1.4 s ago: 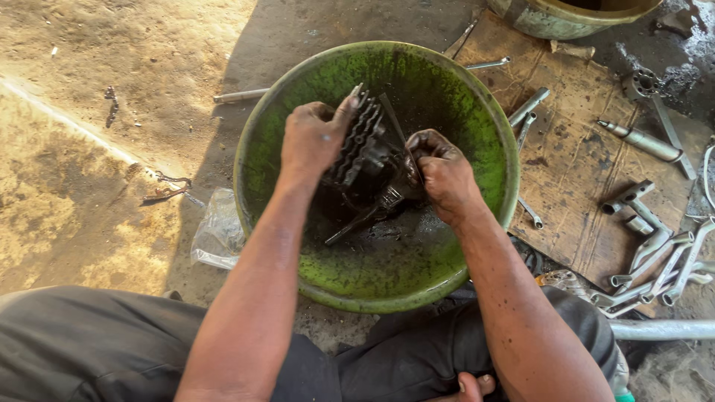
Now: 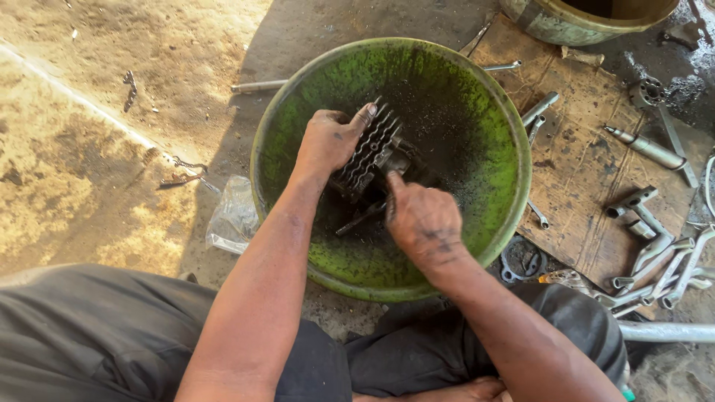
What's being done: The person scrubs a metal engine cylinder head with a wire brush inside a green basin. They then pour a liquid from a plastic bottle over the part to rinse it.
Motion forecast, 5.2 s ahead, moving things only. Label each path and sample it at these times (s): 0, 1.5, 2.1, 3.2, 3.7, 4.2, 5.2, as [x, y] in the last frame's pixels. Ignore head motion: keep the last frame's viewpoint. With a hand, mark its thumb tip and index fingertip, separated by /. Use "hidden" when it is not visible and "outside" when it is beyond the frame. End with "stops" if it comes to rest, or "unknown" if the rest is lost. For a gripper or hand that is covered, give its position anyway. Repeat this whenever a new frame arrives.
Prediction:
left hand: [373, 109]/[343, 125] [371, 109]/[342, 122] [374, 110]/[341, 121] [370, 106]/[347, 140] [374, 102]/[336, 115] stops
right hand: [404, 197]/[397, 176] [408, 197]/[409, 185] [382, 197]/[403, 168] [408, 177]/[391, 150] [391, 188]/[389, 158] [394, 190]/[389, 162] [409, 176]/[396, 157]

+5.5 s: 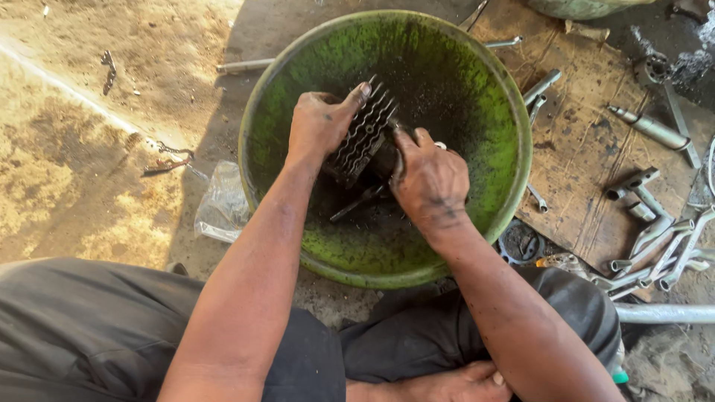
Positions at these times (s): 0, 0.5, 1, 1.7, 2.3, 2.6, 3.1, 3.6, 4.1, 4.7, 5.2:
finned metal engine cylinder: [361, 134] [360, 133] [359, 133] [361, 131] [361, 131] [360, 128] [364, 139] [361, 118] [370, 125] [372, 132] [373, 133]
wooden-handled brush: [366, 198] [366, 198] [366, 198] [366, 198] [366, 198] [366, 198] [366, 198] [408, 200] [507, 92] [486, 96] [448, 130]
flat metal scraper blade: hidden hidden hidden hidden hidden [399, 139] [401, 150] [403, 164] [406, 181] stops
left hand: [363, 93]/[338, 128] [363, 90]/[338, 125] [363, 87]/[337, 120] [367, 85]/[342, 123] [364, 86]/[337, 119] [358, 138]/[340, 115] [368, 99]/[343, 130] [350, 59]/[342, 105] [389, 78]/[354, 117] [390, 85]/[356, 122] [391, 82]/[354, 111]
right hand: [407, 152]/[400, 126] [401, 149]/[402, 131] [403, 154]/[403, 125] [419, 152]/[404, 131] [400, 159]/[392, 140] [402, 151]/[397, 124] [457, 169]/[445, 134] [443, 192]/[411, 167] [436, 130]/[432, 112] [447, 115]/[434, 98] [423, 128]/[413, 111]

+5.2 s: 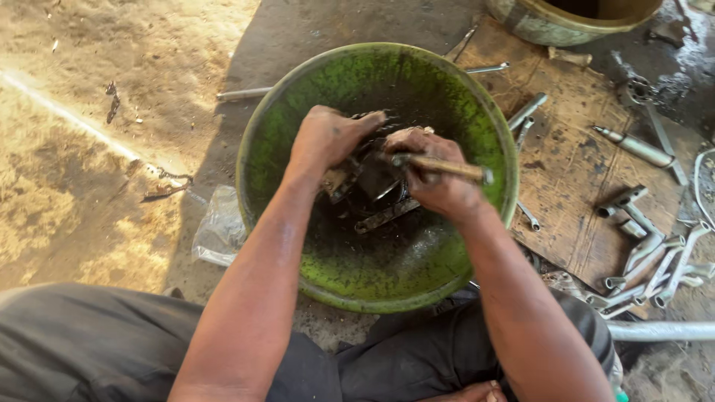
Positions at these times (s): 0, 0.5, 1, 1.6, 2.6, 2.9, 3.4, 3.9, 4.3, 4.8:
wooden-handled brush: [430, 164] [433, 147] [416, 170] [409, 173] [439, 169] [439, 159] [437, 148] [448, 143] [439, 155] [428, 173]
flat metal scraper blade: [388, 216] [388, 216] [388, 216] [388, 216] [388, 216] [388, 216] [388, 216] [388, 216] [380, 229] [403, 230]
left hand: [379, 116]/[345, 142] [380, 121]/[351, 142] [373, 115]/[346, 141] [374, 116]/[344, 142] [380, 118]/[347, 148] [380, 116]/[348, 140] [375, 114]/[345, 146] [370, 115]/[338, 151] [366, 115]/[334, 143] [362, 114]/[332, 151]
right hand: [411, 158]/[401, 143] [420, 140]/[408, 123] [402, 145]/[397, 133] [412, 169]/[397, 145] [413, 156]/[407, 148] [424, 156]/[415, 138] [410, 156]/[408, 151] [463, 174]/[469, 139] [411, 208]/[406, 181] [441, 217]/[410, 195]

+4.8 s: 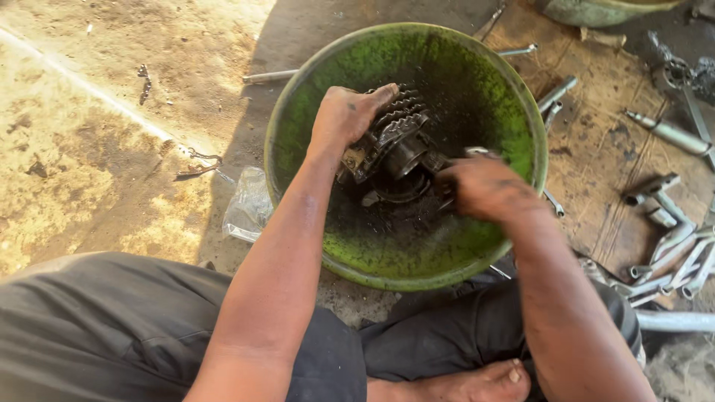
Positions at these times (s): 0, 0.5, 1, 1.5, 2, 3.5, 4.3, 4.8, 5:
finned metal engine cylinder: [387, 136] [398, 123] [381, 122] [388, 127] [398, 116] [395, 103] [396, 117] [379, 97] [386, 99]
wooden-handled brush: [456, 151] [443, 169] [447, 149] [510, 109] [502, 137] [496, 132] [490, 141] [491, 141] [484, 120]
flat metal scraper blade: [445, 195] [212, 122] hidden hidden hidden hidden hidden hidden hidden
left hand: [393, 90]/[361, 128] [384, 89]/[370, 103] [377, 69]/[364, 107] [384, 63]/[357, 110] [378, 49]/[358, 64] [355, 46]/[347, 66] [387, 73]/[364, 99] [346, 71]/[331, 80] [362, 72]/[344, 77]
right hand: [468, 196]/[436, 174] [259, 133]/[225, 114] [454, 152]/[451, 124] [481, 119]/[491, 115] [464, 138]/[470, 122] [451, 135]/[454, 122] [453, 142]/[456, 127] [455, 146]/[464, 141] [440, 115]/[445, 99]

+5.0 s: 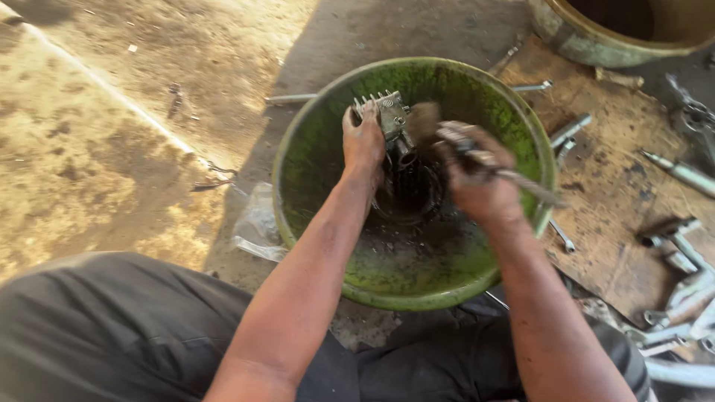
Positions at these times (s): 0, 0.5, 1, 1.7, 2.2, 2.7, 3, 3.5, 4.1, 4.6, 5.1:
finned metal engine cylinder: [391, 128] [395, 144] [402, 139] [354, 100] [374, 135] [388, 141] [389, 138] [394, 131] [403, 133] [413, 139] [413, 146]
wooden-handled brush: [478, 155] [470, 180] [469, 178] [437, 160] [496, 168] [500, 150] [483, 151] [512, 148] [528, 132] [498, 147] [505, 160]
left hand: [369, 103]/[353, 106] [381, 109]/[356, 108] [381, 110]/[360, 111] [317, 68]/[323, 65] [332, 102]/[353, 99] [353, 116]/[357, 112] [356, 111]/[357, 110] [367, 110]/[367, 116] [399, 118]/[357, 121] [420, 131]/[354, 105] [413, 171]/[410, 100]
right hand: [439, 147]/[445, 133] [447, 202]/[465, 196] [458, 185]/[458, 188] [411, 185]/[415, 180] [460, 184]/[476, 175] [461, 160]/[479, 156] [449, 168]/[454, 162] [471, 162]/[480, 161] [472, 153]/[483, 149] [465, 169]/[490, 151] [471, 171]/[482, 161]

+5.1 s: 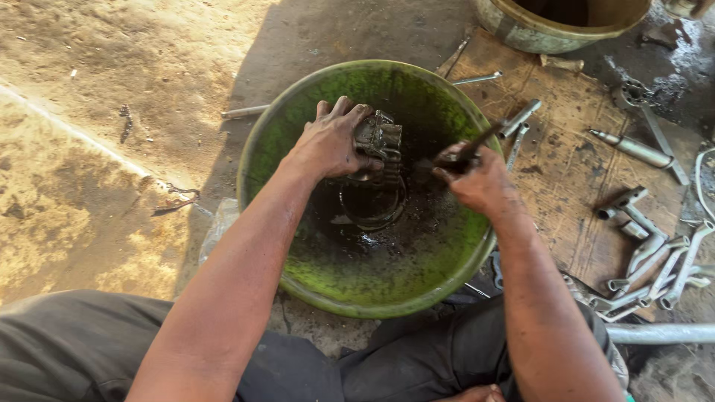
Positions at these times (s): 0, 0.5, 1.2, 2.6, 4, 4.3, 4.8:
wooden-handled brush: [464, 153] [460, 132] [454, 139] [464, 140] [473, 118] [448, 147] [451, 158]
right hand: [433, 168]/[443, 156] [421, 149]/[433, 137] [418, 160]/[432, 150] [443, 154]/[453, 145] [428, 146]/[433, 138] [429, 164]/[439, 152] [428, 173]/[430, 164]

